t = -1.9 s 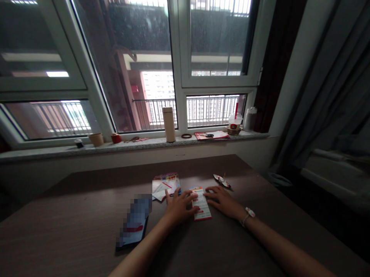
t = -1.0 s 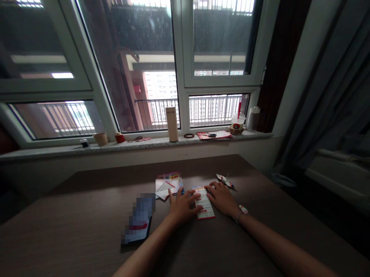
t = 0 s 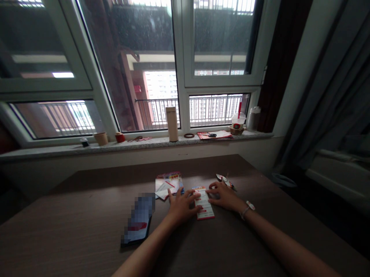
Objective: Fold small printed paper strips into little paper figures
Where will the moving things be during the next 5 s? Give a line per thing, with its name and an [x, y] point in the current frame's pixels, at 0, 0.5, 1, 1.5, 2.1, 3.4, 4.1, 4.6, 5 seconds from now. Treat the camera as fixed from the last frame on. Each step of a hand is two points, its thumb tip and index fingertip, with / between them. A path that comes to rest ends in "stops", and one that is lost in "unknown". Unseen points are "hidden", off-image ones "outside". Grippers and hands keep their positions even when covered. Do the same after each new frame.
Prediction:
right hand: [209, 201]/[206, 192] [214, 214]/[207, 194] [212, 210]/[208, 195] [212, 202]/[208, 197] [208, 196]/[205, 190] [208, 198]/[204, 189] [213, 214]/[206, 192] [213, 212]/[207, 192] [213, 205]/[210, 201]

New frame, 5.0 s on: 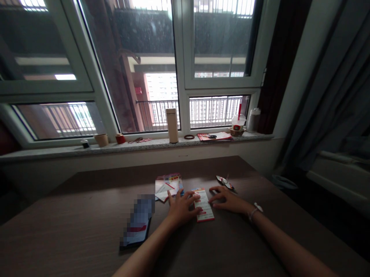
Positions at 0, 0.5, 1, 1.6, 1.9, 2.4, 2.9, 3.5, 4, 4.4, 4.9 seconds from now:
right hand: [214, 207]/[210, 203] [210, 198]/[205, 194] [209, 192]/[203, 187] [207, 193]/[204, 189] [207, 195]/[204, 189] [210, 207]/[206, 194] [215, 219]/[207, 195] [214, 210]/[210, 202] [211, 202]/[206, 195] [208, 195]/[203, 188] [207, 194]/[204, 187]

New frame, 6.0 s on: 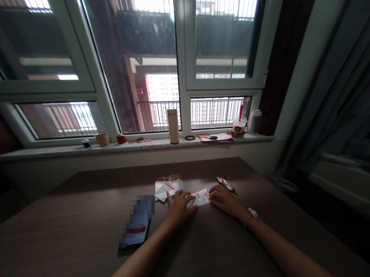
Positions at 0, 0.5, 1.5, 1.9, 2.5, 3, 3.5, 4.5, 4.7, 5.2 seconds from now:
right hand: [211, 201]/[210, 201] [210, 206]/[207, 200] [209, 198]/[209, 195] [207, 199]/[203, 197] [206, 201]/[202, 199] stops

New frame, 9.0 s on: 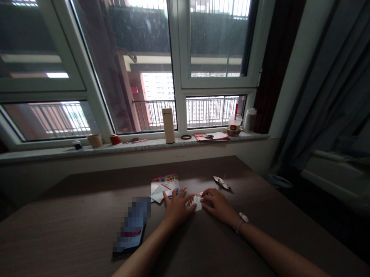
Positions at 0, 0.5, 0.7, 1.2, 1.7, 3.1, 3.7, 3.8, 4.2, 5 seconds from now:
left hand: [195, 205]/[194, 196] [195, 205]/[194, 196] [195, 205]/[195, 195] [195, 205]/[196, 196] [196, 205]/[196, 196] [198, 216]/[201, 208] stops
right hand: [203, 205]/[201, 203] [203, 205]/[201, 203] [203, 205]/[201, 203] [203, 204]/[202, 202] [203, 208]/[202, 202] [206, 203]/[204, 202] [206, 205]/[202, 204] [206, 205]/[203, 205] [207, 201]/[205, 200] [212, 194]/[209, 191]

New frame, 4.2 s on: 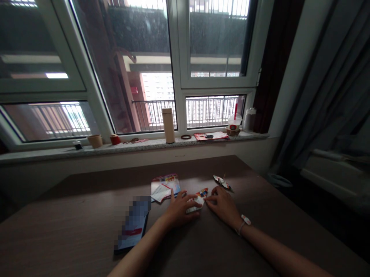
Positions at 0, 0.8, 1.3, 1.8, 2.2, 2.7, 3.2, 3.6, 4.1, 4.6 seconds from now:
right hand: [207, 200]/[205, 199] [212, 194]/[209, 191] [212, 193]/[211, 195] [209, 193]/[211, 196] [208, 197]/[211, 195] [206, 201]/[210, 196] [202, 208]/[210, 196] [207, 198]/[210, 196] [204, 206]/[210, 197] [208, 201]/[207, 197]

